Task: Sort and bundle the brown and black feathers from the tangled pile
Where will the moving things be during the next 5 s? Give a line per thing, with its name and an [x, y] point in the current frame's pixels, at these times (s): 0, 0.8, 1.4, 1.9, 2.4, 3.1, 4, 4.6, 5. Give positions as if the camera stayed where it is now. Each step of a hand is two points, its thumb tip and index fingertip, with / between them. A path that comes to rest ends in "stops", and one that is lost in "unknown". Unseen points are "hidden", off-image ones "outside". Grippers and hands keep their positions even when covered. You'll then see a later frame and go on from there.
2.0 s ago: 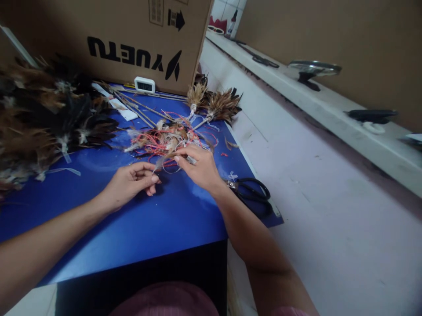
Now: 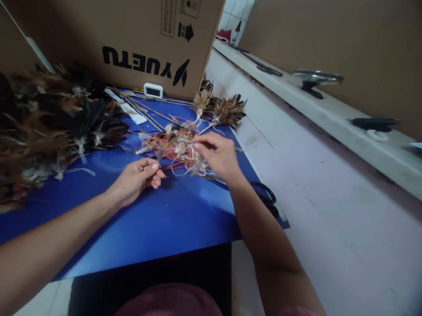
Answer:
bunch of long brown feathers: [162, 147] [159, 146] [161, 149] [171, 149] [160, 145] [167, 149] [162, 154] [161, 161] [157, 153]
left hand: [164, 166]/[159, 168] [164, 169]/[160, 172] [167, 170]/[162, 172] [168, 171]/[163, 173] [160, 166]/[156, 164] [167, 170]/[162, 171] [169, 175]/[168, 179] [168, 175]/[164, 179] [165, 172]/[161, 176]
right hand: [196, 144]/[192, 143] [181, 164]/[177, 165] [179, 167]/[176, 167] [176, 168]/[176, 170] [167, 176]/[164, 177] [166, 169]/[167, 174] [167, 170]/[169, 176] [167, 170]/[171, 177] [193, 151]/[189, 149]

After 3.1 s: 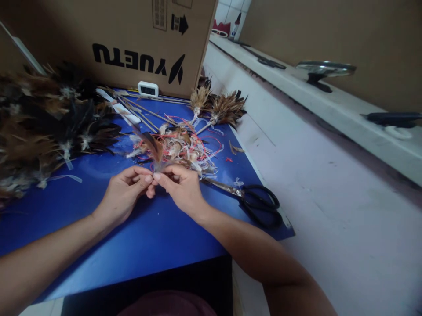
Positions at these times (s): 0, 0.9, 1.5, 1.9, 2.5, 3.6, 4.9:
bunch of long brown feathers: [156, 154] [150, 159] [149, 166] [144, 158] [144, 151] [144, 149] [138, 148]
left hand: [156, 177]/[151, 177] [159, 182]/[157, 186] [157, 183]/[154, 186] [154, 179]/[150, 183] [152, 174]/[149, 178] [152, 174]/[148, 177] [146, 169]/[143, 172]
right hand: [154, 176]/[156, 181] [155, 177]/[158, 183] [155, 177]/[160, 184] [186, 155]/[181, 152] [208, 141]/[206, 139] [230, 133]/[232, 136] [202, 148]/[204, 147]

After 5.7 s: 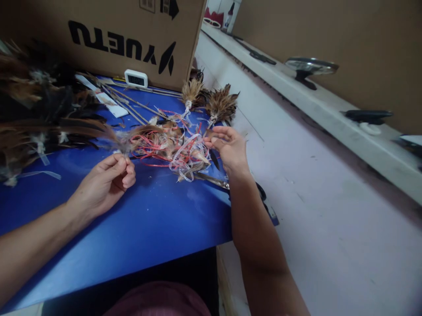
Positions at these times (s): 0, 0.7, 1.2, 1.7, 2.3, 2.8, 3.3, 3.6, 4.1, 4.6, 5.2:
bunch of long brown feathers: [121, 140] [125, 145] [132, 148] [131, 148] [134, 147] [142, 154] [143, 156] [145, 157] [146, 158] [145, 159] [143, 164]
tangle of pink and white strings and feathers: [171, 147] [156, 145] stops
left hand: [130, 162]/[127, 166] [136, 166]/[132, 170] [140, 172]/[138, 174] [138, 169]/[135, 171] [138, 168]/[135, 172] [143, 174]/[141, 180] [144, 175]/[141, 180] [144, 175]/[142, 181] [144, 176]/[143, 180] stops
right hand: [210, 137]/[214, 130] [164, 163]/[172, 148] [155, 166]/[165, 155] [154, 168]/[164, 158] [164, 158]/[166, 155] [148, 176]/[144, 174] [149, 175]/[146, 174] [151, 173]/[148, 171] [148, 174]/[147, 173] [147, 173]/[146, 174] [145, 176]/[148, 175]

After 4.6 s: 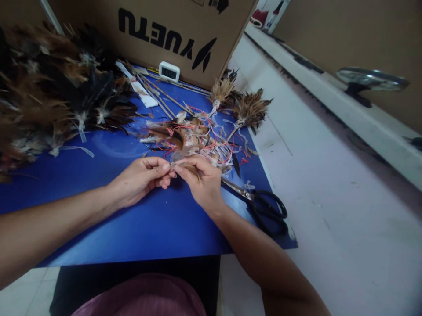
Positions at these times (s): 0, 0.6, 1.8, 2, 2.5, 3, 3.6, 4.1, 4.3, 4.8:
bunch of long brown feathers: [177, 152] [174, 156] [177, 167] [174, 160] [154, 129] [156, 133] [158, 133] [172, 158] [187, 181] [191, 191]
left hand: [175, 169]/[172, 173] [176, 168]/[172, 175] [176, 173]/[173, 180] [172, 167]/[170, 171] [159, 151]/[153, 157] [161, 153]/[155, 160] [161, 155]/[155, 162] [170, 165]/[164, 169] [174, 172]/[167, 180] [176, 178]/[169, 186]
right hand: [176, 166]/[175, 166] [174, 169]/[176, 168] [175, 172]/[176, 178] [187, 162]/[185, 162] [207, 155]/[202, 153] [203, 181]/[199, 181] [201, 169]/[201, 173] [232, 142]/[230, 144] [217, 152]/[213, 149] [187, 177]/[180, 178]

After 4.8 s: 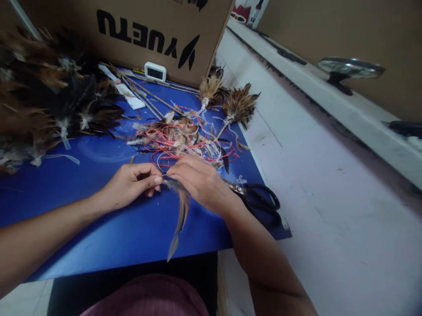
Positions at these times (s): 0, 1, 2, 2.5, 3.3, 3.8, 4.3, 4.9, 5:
bunch of long brown feathers: [179, 190] [177, 193] [153, 162] [140, 149] [145, 138] [150, 142] [152, 142] [151, 148] [150, 150]
left hand: [164, 179]/[159, 187] [164, 178]/[160, 186] [154, 164]/[146, 175] [149, 164]/[144, 170] [150, 158]/[146, 165] [154, 155]/[148, 165] [157, 154]/[150, 163] [156, 160]/[148, 168] [155, 161]/[148, 168]
right hand: [173, 177]/[167, 179] [169, 181]/[166, 184] [201, 145]/[197, 146] [210, 143]/[206, 143] [202, 166]/[195, 169] [213, 151]/[208, 155] [224, 150]/[218, 154] [218, 166]/[208, 168] [216, 171]/[206, 174]

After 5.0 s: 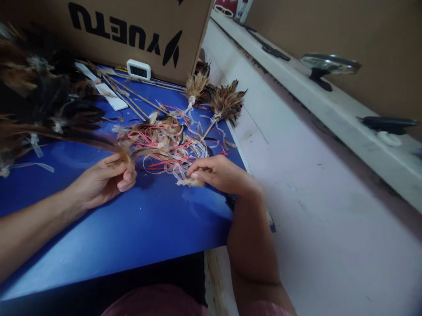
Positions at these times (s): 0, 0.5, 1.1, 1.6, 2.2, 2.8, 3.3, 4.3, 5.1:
bunch of long brown feathers: [125, 155] [128, 155] [127, 157] [134, 173] [147, 188] [154, 195] [156, 195] [141, 176] [121, 165]
left hand: [131, 167]/[125, 174] [133, 168]/[128, 173] [131, 169]/[126, 174] [135, 177]/[133, 183] [143, 182]/[139, 189] [145, 186]/[142, 193] [147, 187]/[144, 195] [136, 176]/[134, 181] [128, 172]/[126, 184]
right hand: [198, 173]/[189, 176] [199, 177]/[193, 180] [205, 158]/[201, 153] [189, 160]/[187, 152] [175, 168]/[170, 168] [166, 181]/[162, 185] [165, 182]/[159, 187] [182, 161]/[172, 157] [204, 154]/[200, 153]

